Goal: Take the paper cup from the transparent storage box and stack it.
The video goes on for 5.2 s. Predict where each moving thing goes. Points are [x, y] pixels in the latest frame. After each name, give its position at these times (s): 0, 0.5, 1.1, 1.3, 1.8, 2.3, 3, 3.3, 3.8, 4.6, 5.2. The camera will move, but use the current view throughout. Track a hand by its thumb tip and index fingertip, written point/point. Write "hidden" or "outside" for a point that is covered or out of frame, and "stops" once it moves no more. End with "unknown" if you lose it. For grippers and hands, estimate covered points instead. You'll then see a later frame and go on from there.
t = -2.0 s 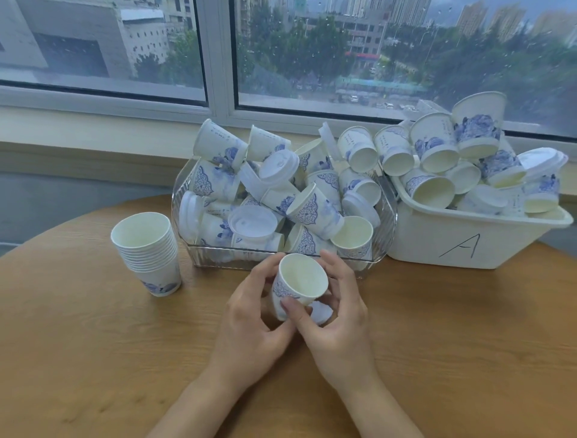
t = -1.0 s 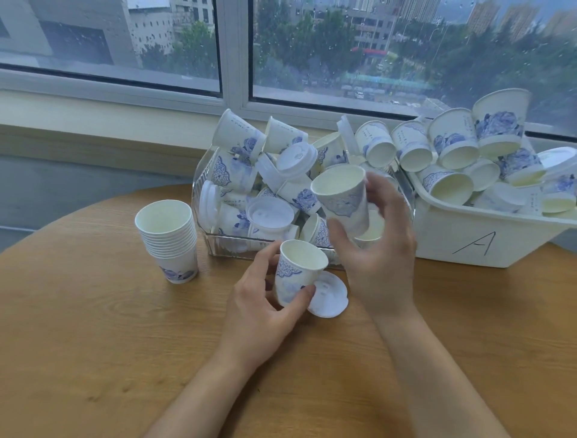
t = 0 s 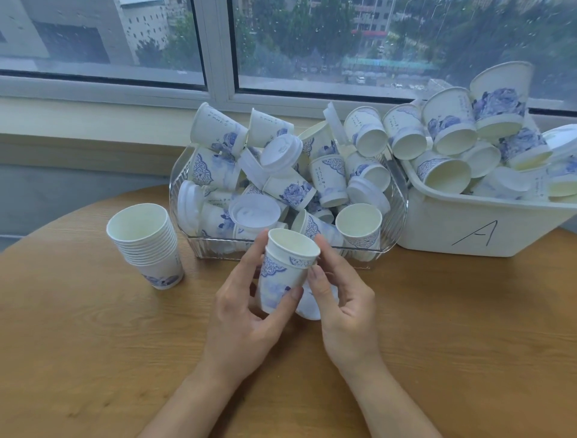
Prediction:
blue-patterned paper cup (base of a stack): [283, 282] [287, 283] [289, 283] [288, 282] [286, 280] [285, 283] [265, 272] [268, 269] [272, 273] [265, 273] [252, 263]
blue-patterned paper cup: [359, 230] [359, 230] [372, 225] [378, 218] [338, 235] [303, 256] hidden hidden hidden hidden hidden
blue-patterned paper cup: [316, 229] [316, 229] [316, 229] [316, 229] [316, 229] [316, 229] [316, 229] [313, 226] [295, 213] [266, 240] hidden
left hand: [298, 287]/[264, 232] [302, 295]/[276, 240] [304, 298]/[278, 239] [303, 299]/[277, 239] [301, 298]/[275, 239] [301, 300]/[279, 240] [283, 281]/[251, 229] [287, 281]/[251, 228] [291, 286]/[259, 231] [286, 281]/[248, 225] [273, 269]/[230, 221]
right hand: [315, 266]/[319, 237] [362, 253]/[370, 222] [379, 247]/[378, 242] [388, 244]/[388, 239] [373, 249]/[364, 246] [334, 264]/[321, 266] [312, 231]/[297, 222] [324, 220]/[318, 219] [328, 207]/[324, 207] [293, 246]/[285, 251] [289, 206]/[293, 168]

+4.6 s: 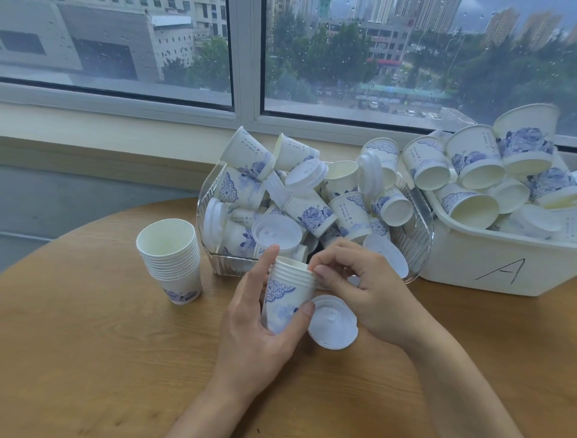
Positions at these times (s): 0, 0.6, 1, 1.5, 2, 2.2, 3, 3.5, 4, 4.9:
blue-patterned paper cup (base of a stack): [288, 297] [274, 285] [277, 288] [279, 288] [283, 291] [288, 294] [274, 285] [251, 278] [255, 279] [272, 286]
blue-patterned paper cup: [310, 213] [310, 213] [309, 215] [312, 214] [328, 223] [316, 230] [277, 252] hidden hidden hidden
blue-patterned paper cup: [290, 253] [290, 253] [290, 253] [290, 253] [290, 253] [290, 253] [290, 253] [290, 253] [289, 245] [278, 216]
left hand: [308, 307]/[273, 247] [295, 293]/[255, 242] [299, 299]/[260, 242] [302, 300]/[265, 243] [305, 304]/[270, 245] [309, 309]/[275, 245] [294, 298]/[252, 238] [271, 285]/[233, 239] [278, 287]/[234, 236] [296, 303]/[247, 234]
right hand: [316, 271]/[309, 276] [311, 229]/[317, 192] [312, 233]/[318, 194] [315, 234]/[323, 196] [331, 242]/[338, 214] [326, 250]/[327, 213] [305, 251]/[295, 246] [310, 255]/[298, 245] [300, 252]/[302, 239] [314, 237]/[313, 211]

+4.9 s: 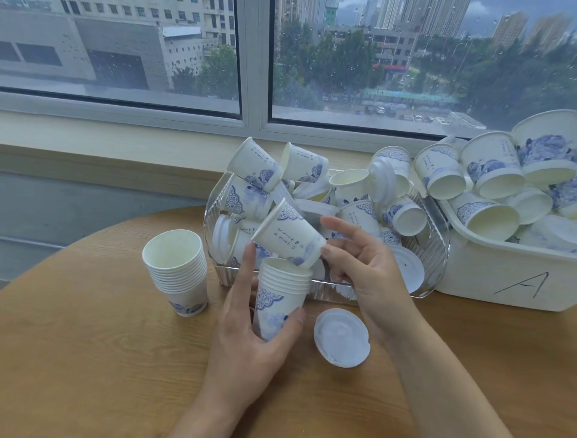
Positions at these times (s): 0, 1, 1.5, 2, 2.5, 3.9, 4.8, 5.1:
blue-patterned paper cup: [288, 233] [284, 261] hidden hidden hidden hidden hidden hidden
blue-patterned paper cup: [361, 219] [361, 219] [361, 219] [361, 232] [359, 229] [284, 259] hidden hidden
blue-patterned paper cup: [351, 186] [351, 186] [351, 186] [351, 186] [351, 186] [351, 186] [319, 198] [316, 218]
left hand: [306, 319]/[255, 246] [301, 314]/[258, 246] [306, 316]/[268, 255] [310, 320]/[272, 254] [310, 318]/[272, 255] [307, 317]/[260, 248] stops
right hand: [324, 249]/[322, 222] [313, 255]/[300, 246] [347, 242]/[366, 207] [345, 241]/[377, 218] [362, 234]/[382, 219] [325, 258]/[315, 236] [317, 201]/[343, 161] [306, 215]/[328, 172]

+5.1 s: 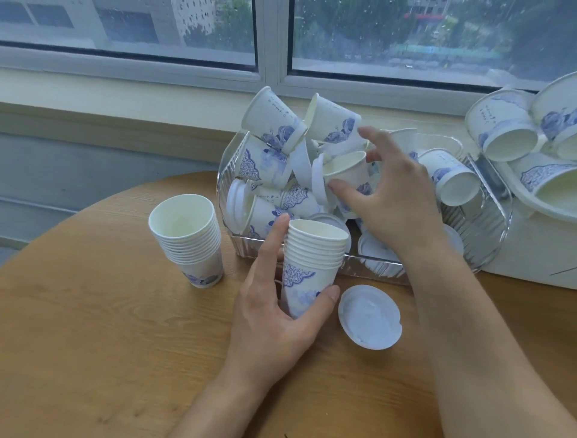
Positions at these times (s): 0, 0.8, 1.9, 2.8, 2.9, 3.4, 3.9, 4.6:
blue-patterned paper cup: [350, 181] [326, 191] [303, 227] hidden hidden hidden hidden hidden
blue-patterned paper cup: [400, 144] [400, 144] [400, 144] [373, 183] [374, 183] [347, 183] [325, 201] hidden
blue-patterned paper cup: [449, 177] [449, 177] [449, 177] [449, 177] [449, 177] hidden hidden [423, 166]
left hand: [333, 293]/[285, 218] [335, 294]/[283, 215] [333, 296]/[276, 213] [340, 296]/[284, 215] [339, 297]/[289, 221] [336, 295]/[298, 228] [337, 294]/[287, 221] [343, 305]/[294, 223]
right hand: [333, 178]/[361, 126] [329, 172]/[341, 171] [309, 214]/[302, 220] [398, 162]/[391, 143] [396, 164]/[389, 157] [368, 160]/[366, 150] [356, 183]/[345, 178] [400, 177]/[415, 147]

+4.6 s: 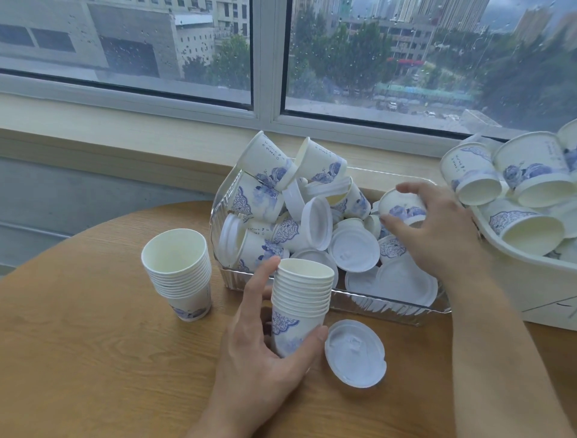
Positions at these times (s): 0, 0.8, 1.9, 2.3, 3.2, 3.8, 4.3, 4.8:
blue-patterned paper cup (base of a stack): [299, 307] [298, 308] [301, 312] [305, 316] [302, 308] [298, 320] [251, 305] [181, 280]
stack of paper cups: [180, 274] [180, 274] [180, 274] [180, 274] [180, 274] [180, 274] [180, 274] [122, 269]
blue-patterned paper cup: [403, 208] [305, 233] [299, 242] [309, 244] [308, 266] hidden hidden hidden
left hand: [329, 344]/[283, 261] [329, 341]/[275, 253] [329, 342]/[270, 252] [331, 343]/[281, 255] [325, 338]/[274, 253] [295, 353]/[282, 276] [205, 311]/[120, 234] [144, 298]/[85, 242]
right hand: [383, 216]/[396, 189] [317, 240]/[312, 214] [314, 236]/[308, 209] [342, 214]/[329, 208] [342, 265]/[328, 249] [266, 347]/[291, 299] [221, 348]/[254, 310] [153, 322]/[191, 299]

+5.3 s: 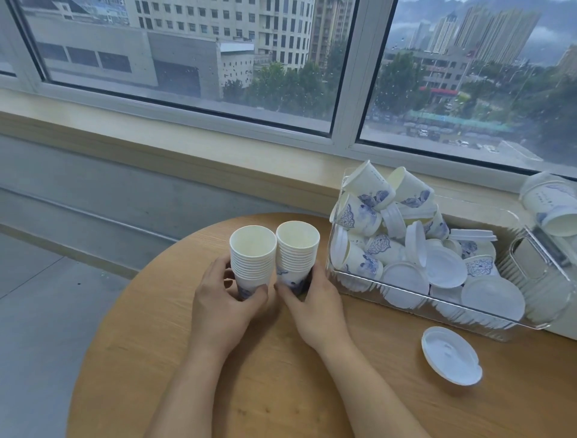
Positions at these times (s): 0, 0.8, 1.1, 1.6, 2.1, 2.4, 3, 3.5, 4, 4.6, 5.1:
blue-patterned paper cup: [362, 263] [362, 263] [362, 263] [362, 263] [362, 263] [367, 263] [388, 251] [377, 257] [369, 282] [366, 280] [370, 283]
blue-patterned paper cup: [369, 186] [369, 186] [369, 186] [369, 186] [369, 186] [369, 186] [369, 186] [369, 186] [369, 186] [375, 191] [388, 208]
left hand: [264, 290]/[245, 259] [270, 298]/[257, 274] [276, 296]/[255, 271] [291, 274]/[231, 223] [365, 291]/[355, 260] [366, 297]/[357, 262] [375, 296]/[366, 264] [374, 283]/[349, 249] [382, 287]/[340, 247] [381, 287]/[342, 252] [386, 287]/[347, 252]
right hand: [277, 285]/[297, 274] [289, 288]/[313, 275] [292, 290]/[312, 277] [355, 287]/[367, 273] [379, 260]/[377, 249] [382, 259]/[380, 256] [410, 251]/[412, 241] [402, 268]/[396, 251] [389, 271]/[391, 272] [368, 197]/[383, 172] [390, 207]/[401, 190]

